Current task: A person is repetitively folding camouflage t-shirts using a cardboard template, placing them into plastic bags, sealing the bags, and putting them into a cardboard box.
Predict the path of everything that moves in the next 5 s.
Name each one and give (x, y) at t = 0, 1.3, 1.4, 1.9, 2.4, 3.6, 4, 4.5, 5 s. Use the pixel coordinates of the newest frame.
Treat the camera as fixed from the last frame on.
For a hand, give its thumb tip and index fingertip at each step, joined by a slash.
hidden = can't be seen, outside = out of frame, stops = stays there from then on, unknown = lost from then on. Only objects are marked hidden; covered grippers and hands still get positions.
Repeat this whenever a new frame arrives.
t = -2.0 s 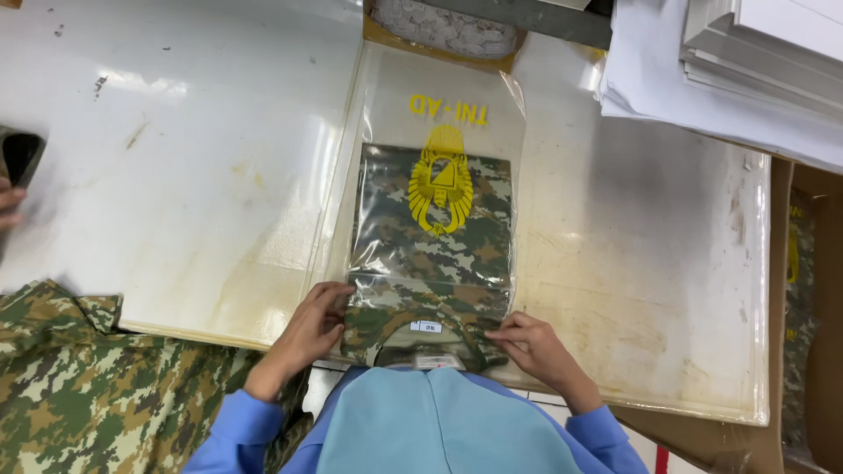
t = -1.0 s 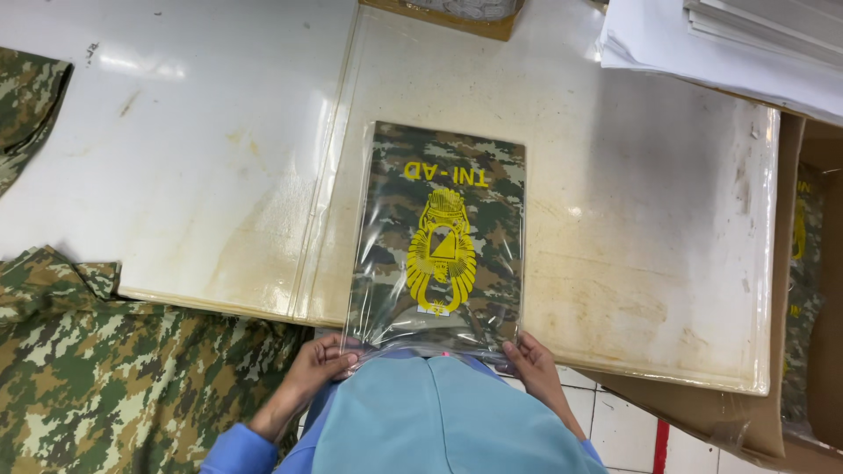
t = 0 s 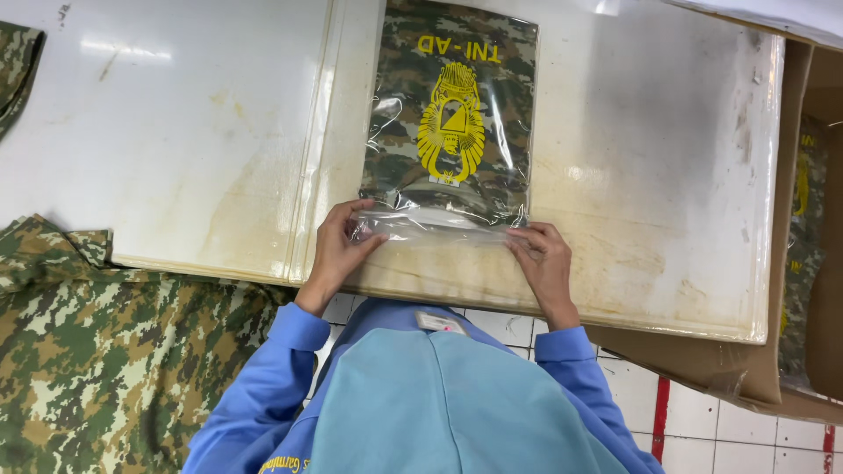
folded camouflage t-shirt: (450, 116) (454, 131) (453, 132) (463, 141) (531, 177) outside outside hidden hidden
clear plastic bag with yellow emblem: (450, 122) (453, 138) (453, 140) (464, 150) (538, 184) outside outside hidden hidden
camouflage t-shirt: (112, 362) (112, 362) (112, 362) (112, 362) (112, 362) (112, 362) (112, 362) (112, 362) (78, 463)
left hand: (388, 248)/(373, 213) (426, 256)/(434, 219) (409, 240)/(402, 204) (413, 269)/(409, 241) (433, 279)/(440, 259) (586, 301)/(554, 235) (597, 305)/(564, 238) (532, 304)/(521, 273) (117, 277)/(97, 292)
right hand: (507, 251)/(508, 236) (469, 254)/(476, 219) (475, 253)/(499, 214) (490, 285)/(472, 266) (592, 271)/(595, 271) outside outside (688, 246)/(682, 221) (382, 251)/(370, 234)

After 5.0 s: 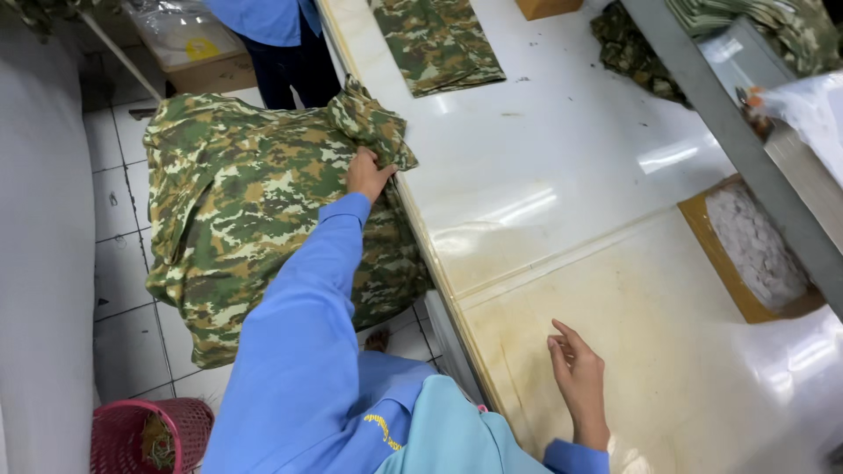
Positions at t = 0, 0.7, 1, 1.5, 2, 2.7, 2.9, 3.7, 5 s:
camouflage t-shirt: (263, 217) (245, 134) (430, 144) (672, 374) (694, 408) (663, 377) (684, 373) (699, 368) (675, 384)
left hand: (396, 173)/(377, 166) (336, 122)/(340, 121) (482, 61)/(479, 68) (564, 322)/(577, 292) (596, 302)/(607, 276) (613, 256)/(613, 226) (662, 251)/(670, 224) (613, 265)/(576, 220) (579, 269)/(590, 244)
right hand: (553, 349)/(554, 331) (360, 247)/(360, 241) (530, 302)/(522, 304) outside outside outside outside outside outside

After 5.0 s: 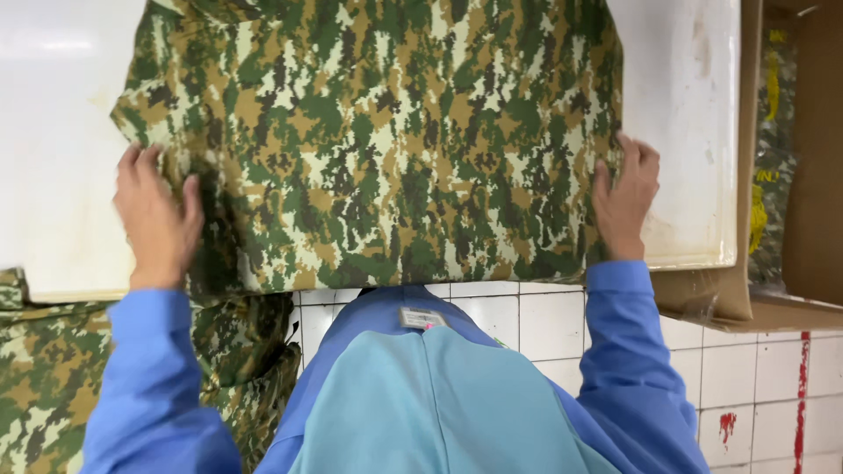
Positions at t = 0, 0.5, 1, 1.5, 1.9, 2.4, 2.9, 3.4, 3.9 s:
camouflage t-shirt: (382, 145) (376, 145) (370, 147) (370, 153) (366, 180) stops
white cardboard template: hidden hidden hidden hidden outside outside outside (379, 234) (382, 214)
left hand: (194, 185)/(157, 154) (209, 72)/(191, 41) (202, 45)/(187, 12) (187, 28)/outside (305, 201)/(289, 152) (331, 278)/(311, 240) (287, 298)/(279, 257) (298, 257)/(292, 237) (249, 298)/(257, 271)
right hand: (603, 165)/(621, 141) (572, 55)/(582, 30) (542, 49)/(564, 24) (545, 49)/(569, 10) outside outside (641, 138)/(618, 120) (590, 203)/(503, 174) (505, 217)/(505, 182)

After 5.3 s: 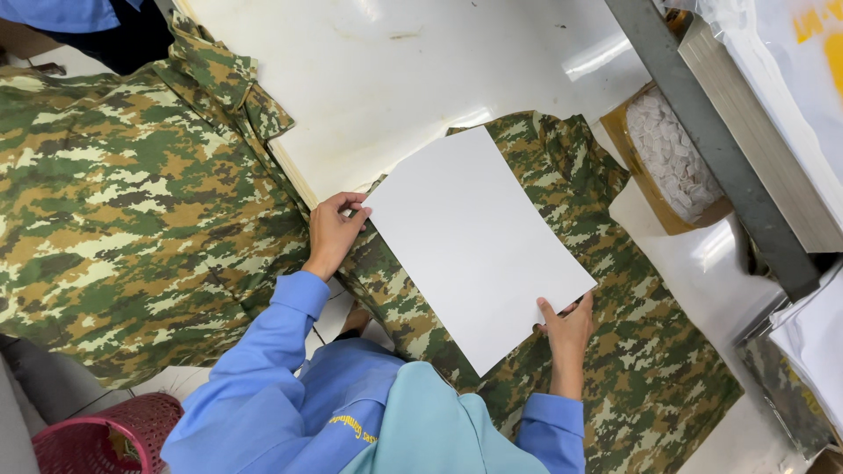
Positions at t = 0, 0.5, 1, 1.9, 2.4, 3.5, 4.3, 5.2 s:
camouflage t-shirt: (553, 309) (553, 309) (553, 309) (553, 309) (547, 324) (564, 310) (585, 320) (577, 320)
white cardboard template: (477, 246) (475, 247) (475, 247) (473, 246) (480, 254) (519, 211) (516, 188) (516, 188)
left hand: (368, 220)/(366, 208) (367, 218)/(361, 202) (368, 220)/(362, 204) (332, 237)/(309, 216) (359, 326)/(355, 321) (499, 188)/(508, 202) (443, 214)/(442, 164) (539, 313)/(540, 310)
right hand: (543, 308)/(590, 300) (544, 309)/(590, 302) (545, 309)/(592, 301) (553, 308)/(601, 299) (499, 331)/(502, 290) (527, 307)/(530, 298) (532, 290)/(562, 283) outside

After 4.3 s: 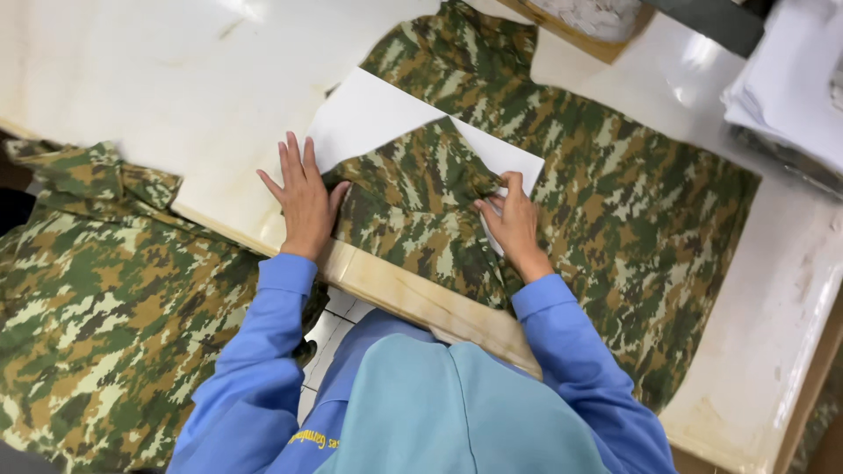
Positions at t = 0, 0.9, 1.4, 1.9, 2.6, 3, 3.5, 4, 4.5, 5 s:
camouflage t-shirt: (540, 211) (541, 211) (538, 205) (520, 202) (538, 201) (500, 230) (509, 230) (509, 239) (532, 266) (517, 260)
left hand: (348, 192)/(311, 148) (491, 231)/(489, 227) (480, 231)/(486, 227) (479, 67)/(479, 42) (507, 39)/(503, 21) (377, 309)/(387, 282) (496, 228)/(508, 221) (502, 258)/(514, 236) (426, 315)/(435, 293) (362, 256)/(371, 226)
right hand: (475, 212)/(499, 189) (716, 362)/(732, 356) (725, 329)/(726, 330) (744, 224)/(754, 210) (742, 204)/(745, 206) (711, 331)/(710, 319) (741, 329)/(740, 325) (673, 302)/(690, 280) (628, 293)/(628, 272) (403, 275)/(400, 266)

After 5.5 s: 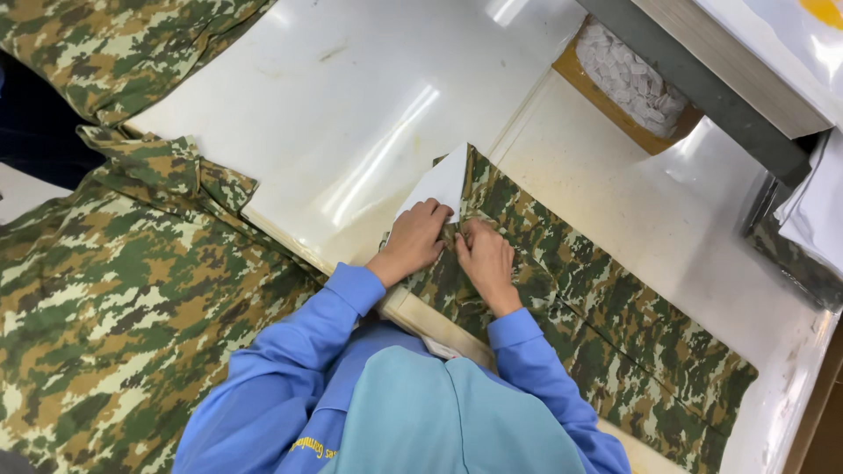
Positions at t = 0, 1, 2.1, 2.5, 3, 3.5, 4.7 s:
camouflage t-shirt: (566, 303) (574, 294) (586, 309) (587, 303) (537, 238) (544, 239) (577, 289)
left hand: (444, 248)/(449, 222) (448, 251)/(444, 224) (457, 219)/(453, 229) (460, 216)/(449, 230) (458, 207)/(449, 222) (459, 211)/(434, 218) (451, 229)/(452, 220)
right hand: (460, 242)/(469, 246) (458, 237)/(462, 223) (463, 248)/(455, 235) (488, 305)/(464, 299) (617, 84)/(623, 61) (634, 79)/(639, 91) (465, 214)/(456, 209)

